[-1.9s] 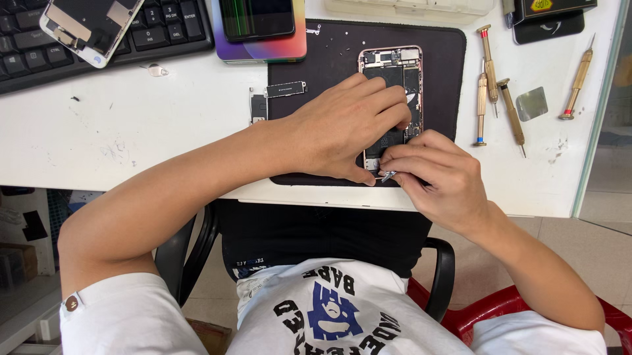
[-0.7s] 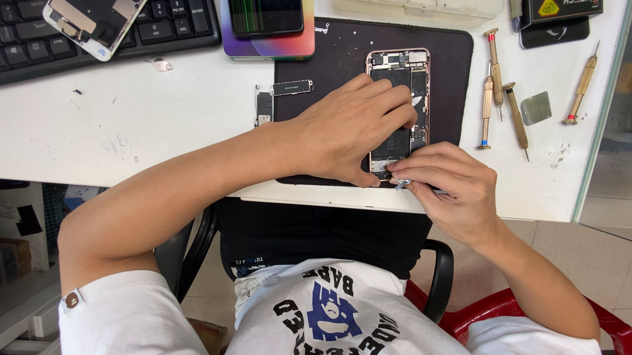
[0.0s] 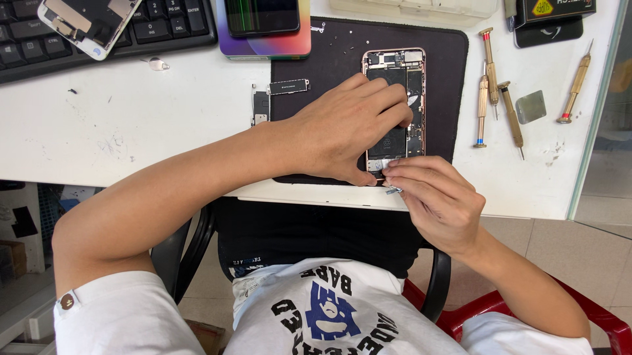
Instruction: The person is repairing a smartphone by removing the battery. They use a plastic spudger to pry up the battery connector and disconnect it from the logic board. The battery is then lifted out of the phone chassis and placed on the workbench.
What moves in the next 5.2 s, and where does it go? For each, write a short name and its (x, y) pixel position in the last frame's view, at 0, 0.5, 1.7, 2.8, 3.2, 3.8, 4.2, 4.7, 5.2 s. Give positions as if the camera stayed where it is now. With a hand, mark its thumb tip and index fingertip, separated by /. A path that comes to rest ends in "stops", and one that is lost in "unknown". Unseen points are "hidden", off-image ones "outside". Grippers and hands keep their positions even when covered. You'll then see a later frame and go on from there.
crumpled white battery adhesive strip: (393, 189) (397, 192) (400, 158) (393, 156) (391, 153) (395, 155) (381, 162) (386, 164) (388, 170)
left hand: (369, 185)/(399, 122) (370, 186)/(401, 122) (394, 172)/(392, 160) (389, 166)/(387, 155) (389, 161)/(383, 152) (391, 166)/(389, 157) (367, 183)/(376, 137) stops
right hand: (393, 179)/(389, 175) (400, 182)/(396, 181) (393, 162)/(393, 146) (393, 161)/(393, 149) (407, 164)/(407, 155) (376, 158)/(383, 144) (387, 160)/(380, 152) (393, 161)/(380, 153) (393, 160)/(383, 160)

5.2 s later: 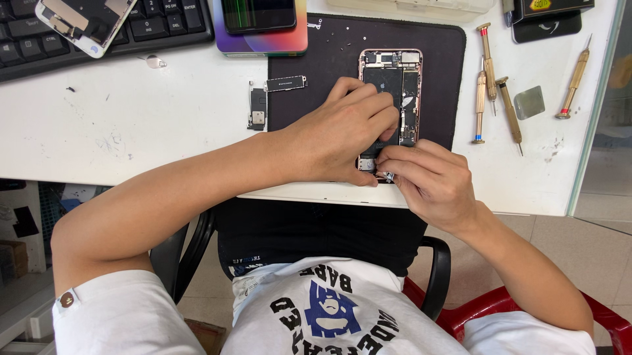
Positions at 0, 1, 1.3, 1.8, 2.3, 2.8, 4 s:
crumpled white battery adhesive strip: (388, 177) (384, 179) (389, 181) (387, 183) (396, 184) stops
left hand: (370, 189)/(379, 143) (373, 189)/(379, 144) (374, 188)/(380, 143) (376, 189)/(381, 143) (374, 191)/(382, 145) (373, 193)/(380, 146) (369, 196)/(389, 152)
right hand: (394, 166)/(383, 166) (385, 173)/(379, 168) (392, 174)/(387, 166) (389, 176)/(383, 170) (401, 177)/(391, 169) stops

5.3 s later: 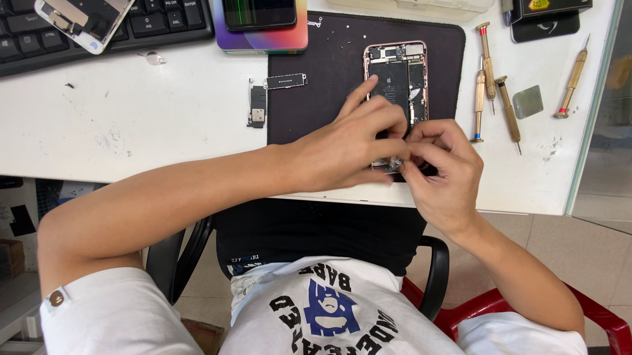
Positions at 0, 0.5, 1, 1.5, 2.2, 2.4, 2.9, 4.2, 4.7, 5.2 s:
opened rose-gold smartphone chassis: (398, 108) (399, 109) (400, 111) (401, 112) (404, 114) (404, 114) (403, 116) (398, 113) (402, 119) (395, 122)
crumpled white battery adhesive strip: (395, 164) (398, 172) (394, 178) (398, 182) (407, 190) (408, 193) (405, 198) (410, 186) (396, 172) (395, 170)
left hand: (381, 188)/(402, 161) (380, 186)/(398, 141) (382, 183)/(396, 141) (384, 187)/(397, 141) (384, 188)/(399, 142) (384, 188)/(398, 142) (384, 191)/(398, 141) (394, 181)/(401, 152) (388, 164)/(390, 159) (378, 165)/(393, 162)
right hand: (403, 157)/(401, 144) (402, 167)/(392, 160) (401, 170)/(390, 165) (402, 173)/(394, 170) (406, 179)/(401, 175) (407, 180)/(400, 176) (403, 186)/(398, 182) (407, 176)/(401, 168) (397, 172)/(411, 154) (387, 174)/(403, 148)

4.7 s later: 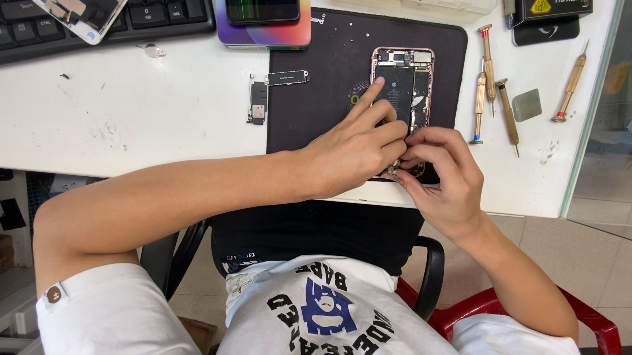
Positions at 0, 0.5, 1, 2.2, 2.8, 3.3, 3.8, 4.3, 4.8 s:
crumpled white battery adhesive strip: (394, 167) (393, 165) (398, 157) (393, 180) (394, 189) (401, 177) (399, 162) (391, 161) (389, 168)
left hand: (386, 159)/(388, 154) (377, 160)/(391, 157) (389, 158)/(402, 147) (381, 189)/(395, 146) (381, 189)/(396, 146) (381, 182)/(396, 146) (397, 163)/(394, 160) (382, 183)/(395, 143) (382, 182)/(390, 145)
right hand: (395, 167)/(409, 149) (385, 169)/(401, 143) (392, 163)/(395, 149) (395, 172)/(395, 168) (396, 181)/(399, 181) (406, 168)/(407, 162) (399, 162)/(403, 143) (398, 157)/(401, 148) (395, 163)/(393, 159)

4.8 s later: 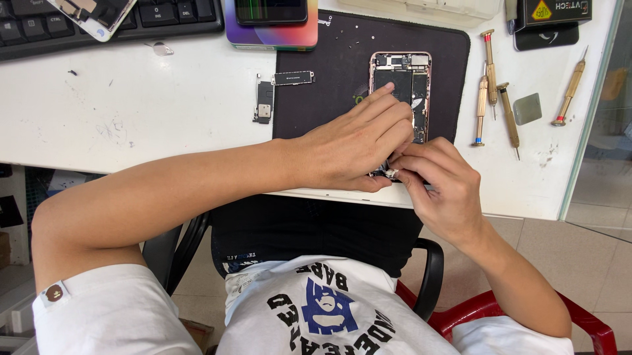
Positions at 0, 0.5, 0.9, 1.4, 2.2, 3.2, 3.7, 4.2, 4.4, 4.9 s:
crumpled white battery adhesive strip: (391, 174) (390, 177) (391, 176) (400, 180) (388, 181) (395, 191) (398, 168) (405, 161) (404, 167) (387, 168)
left hand: (384, 187)/(394, 151) (384, 187)/(395, 149) (382, 186)/(395, 146) (382, 188)/(395, 147) (377, 184)/(396, 145) (386, 183)/(402, 143) (390, 168)/(392, 159) (397, 164)/(401, 161) (397, 170)/(395, 167) (378, 181)/(397, 143)
right hand: (397, 168)/(395, 165) (395, 173)/(393, 166) (395, 172)/(395, 167) (403, 176)/(400, 171) (391, 174)/(389, 171) (391, 184)/(390, 180) (401, 161)/(403, 153) (389, 171)/(398, 146) (395, 163)/(396, 150) (395, 161)/(390, 154)

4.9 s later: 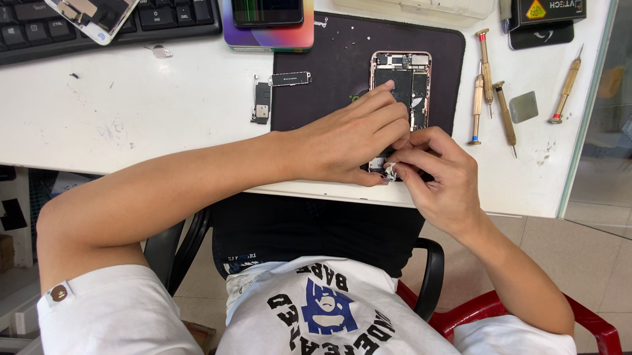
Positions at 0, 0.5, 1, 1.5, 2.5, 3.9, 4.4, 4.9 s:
crumpled white battery adhesive strip: (389, 171) (387, 177) (386, 174) (389, 174) (389, 159) (382, 173) (388, 168) (392, 155)
left hand: (380, 184)/(397, 146) (373, 180)/(384, 150) (373, 178)/(386, 147) (373, 185)/(397, 154) (381, 159)/(385, 157) (373, 180)/(383, 146) (372, 180)/(384, 147) (383, 154)/(388, 143)
right hand: (397, 164)/(392, 156) (391, 166)/(386, 162) (391, 165)/(391, 160) (397, 167)/(397, 160) (379, 176)/(397, 151) (388, 161)/(389, 158) (395, 157)/(394, 159) (394, 146)/(396, 142)

